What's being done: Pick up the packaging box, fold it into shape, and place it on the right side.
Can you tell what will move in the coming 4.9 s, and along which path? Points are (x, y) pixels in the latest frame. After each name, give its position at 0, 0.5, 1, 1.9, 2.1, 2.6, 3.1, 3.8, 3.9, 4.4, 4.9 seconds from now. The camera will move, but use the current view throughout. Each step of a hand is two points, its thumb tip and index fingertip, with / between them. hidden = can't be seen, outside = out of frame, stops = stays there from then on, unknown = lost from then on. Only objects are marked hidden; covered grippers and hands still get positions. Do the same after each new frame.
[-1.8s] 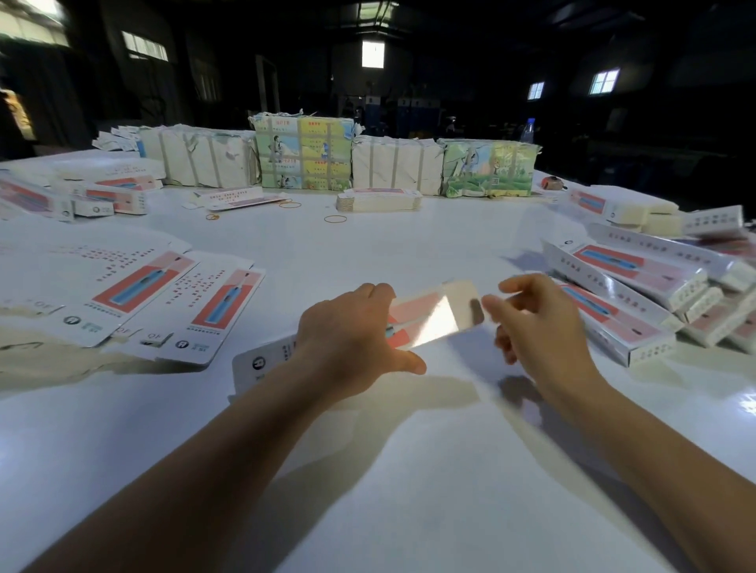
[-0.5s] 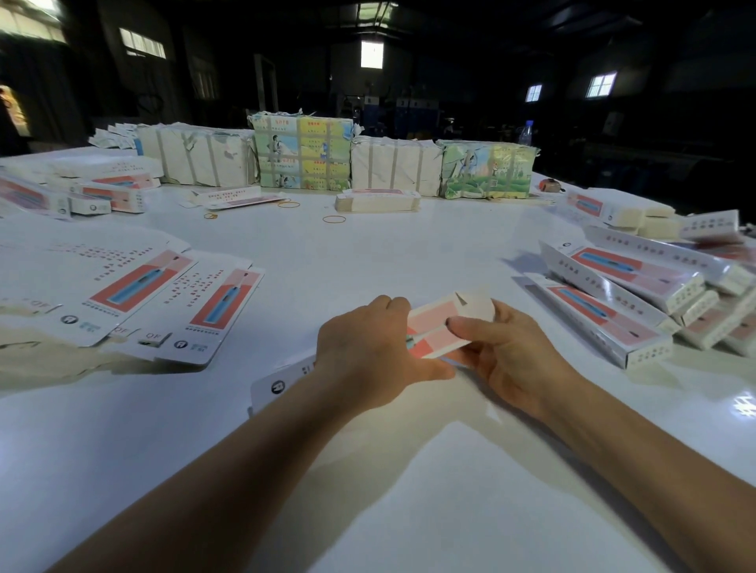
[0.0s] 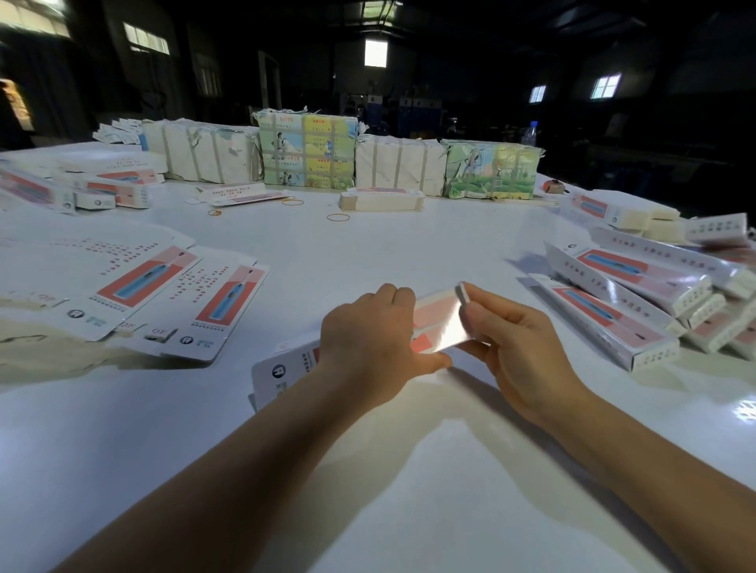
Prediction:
pink and white toothbrush box: (366, 348) (368, 346) (360, 344) (729, 234) (681, 244) stops
pink and white toothbrush box: (121, 280) (121, 280) (121, 280) (121, 280) (121, 280) (121, 280) (112, 274) (385, 322) (404, 333) (381, 338) (394, 342)
left hand: (450, 347)/(411, 292) (453, 347)/(413, 294) (442, 336)/(405, 293) (428, 361)/(415, 340) (438, 363)/(426, 341) (448, 363)/(435, 348) (148, 294)/(59, 248) (372, 312)/(377, 298) (384, 333)/(389, 320) (448, 385)/(427, 299) (441, 377)/(424, 298)
right hand: (466, 304)/(447, 296) (480, 312)/(442, 312) (436, 334)/(430, 285) (731, 249)/(733, 243) (703, 212)/(713, 197) (474, 335)/(466, 337) (477, 354)/(467, 358) (479, 330)/(475, 348) (497, 320)/(476, 333) (465, 329)/(451, 331) (479, 333)/(471, 331)

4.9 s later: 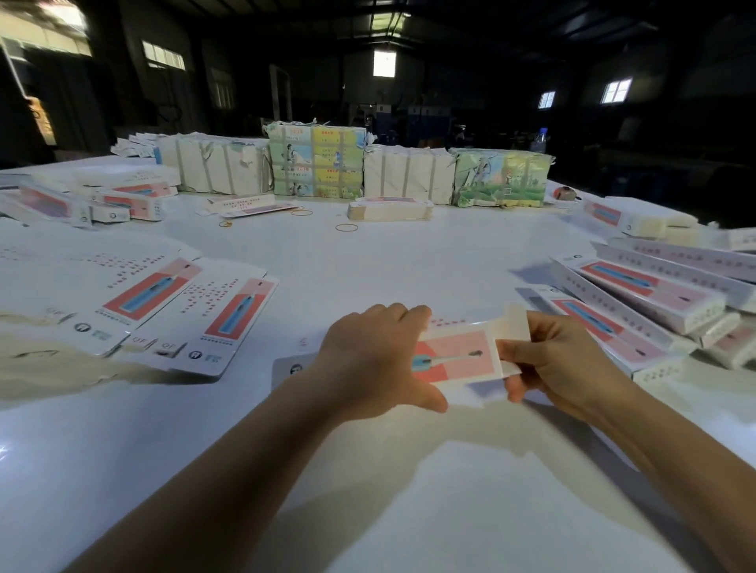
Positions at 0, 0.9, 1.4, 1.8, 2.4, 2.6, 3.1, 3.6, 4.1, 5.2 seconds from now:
pink and white toothbrush box: (402, 360) (398, 356) (415, 357) (397, 358) (401, 363) (402, 362) (371, 368) (740, 200) (702, 240) (702, 240)
left hand: (450, 395)/(432, 313) (465, 372)/(430, 323) (478, 368)/(435, 329) (465, 362)/(421, 326) (472, 373)/(431, 322) (473, 362)/(426, 332) (437, 393)/(422, 314) (470, 383)/(458, 365) (472, 395)/(469, 376) (137, 296)/(88, 276)
right hand: (490, 349)/(481, 347) (492, 322)/(479, 314) (486, 319)/(482, 291) (494, 303)/(462, 307) (504, 314)/(467, 321) (476, 337)/(464, 327) (454, 382)/(443, 314) outside (624, 203)/(612, 188) unknown

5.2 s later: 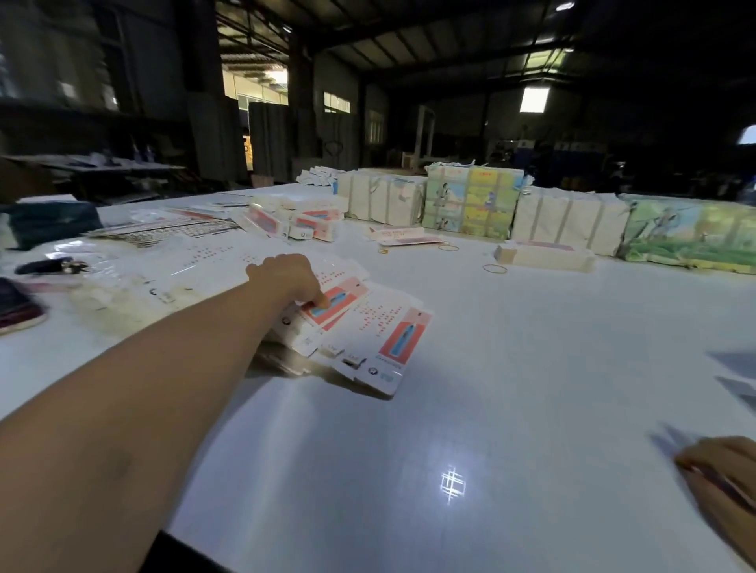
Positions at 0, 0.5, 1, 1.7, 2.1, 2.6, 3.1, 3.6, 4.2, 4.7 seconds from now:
pink and white toothbrush box: (317, 301) (607, 398) (635, 452) (656, 450) (652, 442) (660, 459) (701, 464) (672, 456) (666, 458) (692, 463)
left hand: (330, 307)/(300, 285) (520, 347)/(540, 347) (678, 555)/(656, 406) (659, 499)/(625, 407) (654, 463)/(609, 399) (675, 491)/(620, 419) (722, 513)/(635, 433) (692, 498)/(624, 419) (689, 501)/(639, 412) (694, 508)/(656, 413)

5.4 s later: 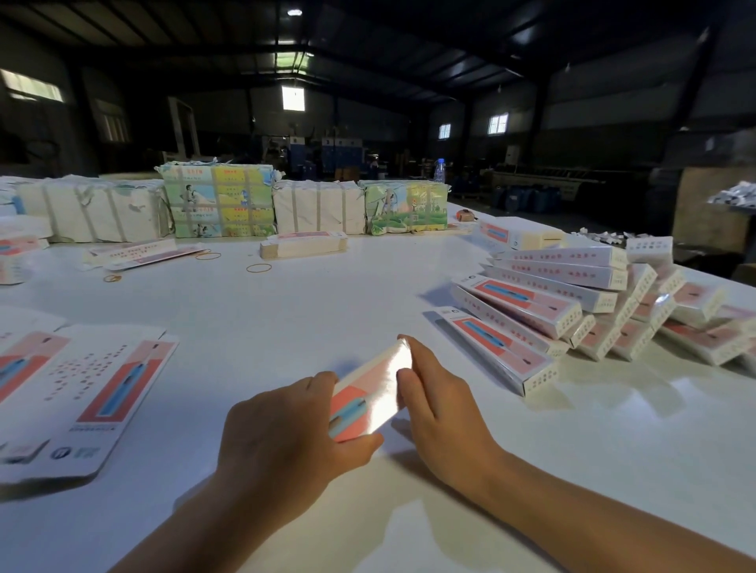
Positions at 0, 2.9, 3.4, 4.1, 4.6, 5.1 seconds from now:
pink and white toothbrush box: (319, 425) hidden hidden hidden (560, 244) (560, 244)
pink and white toothbrush box: (14, 369) (14, 369) (120, 373) (279, 379) (317, 403) (303, 407)

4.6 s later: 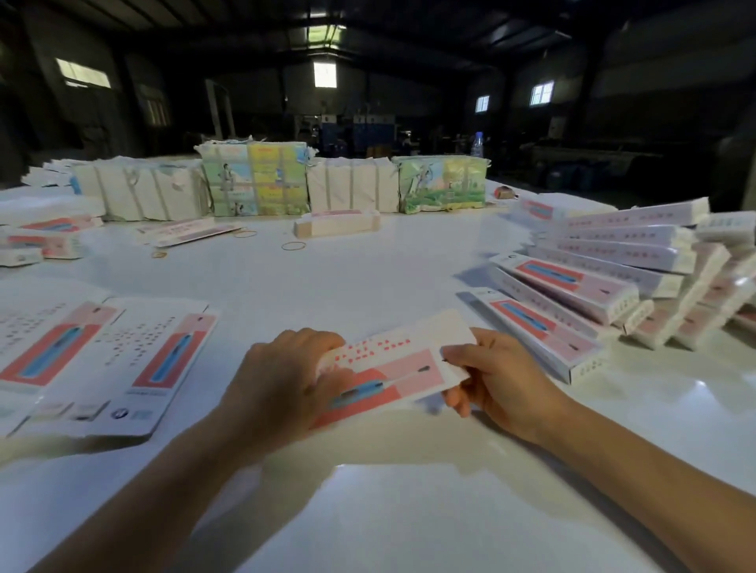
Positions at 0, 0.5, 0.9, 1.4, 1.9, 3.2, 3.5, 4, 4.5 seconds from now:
pink and white toothbrush box: (354, 380) (340, 384) (350, 382) (339, 352) (349, 358) (360, 378) (344, 388) (348, 379) (348, 374)
left hand: (359, 371)/(342, 348) (394, 428)/(369, 345) (401, 424)/(377, 336) (388, 385)/(347, 327) (393, 391)/(349, 347) (413, 408)/(371, 350) (407, 403)/(364, 349) (389, 417)/(366, 336) (387, 407)/(364, 325)
right hand: (440, 354)/(434, 367) (437, 359)/(422, 362) (444, 360)/(436, 367) (459, 330)/(447, 318) (440, 340)/(431, 304) (441, 338)/(433, 315) (433, 342)/(421, 327) (446, 321)/(429, 312) (444, 334)/(422, 315)

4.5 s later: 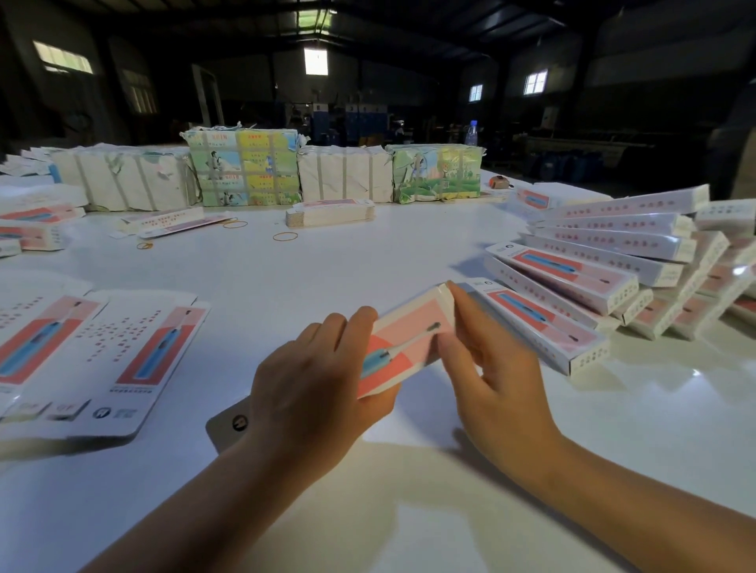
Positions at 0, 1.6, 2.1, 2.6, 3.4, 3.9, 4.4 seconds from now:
pink and white toothbrush box: (343, 369) (331, 376) (615, 196) (591, 227) hidden hidden hidden
left hand: (384, 402)/(359, 318) (362, 427)/(348, 338) unknown
right hand: (444, 326)/(420, 306) (408, 389)/(398, 323) (627, 211)/(634, 192) (597, 246)/(601, 211) unknown

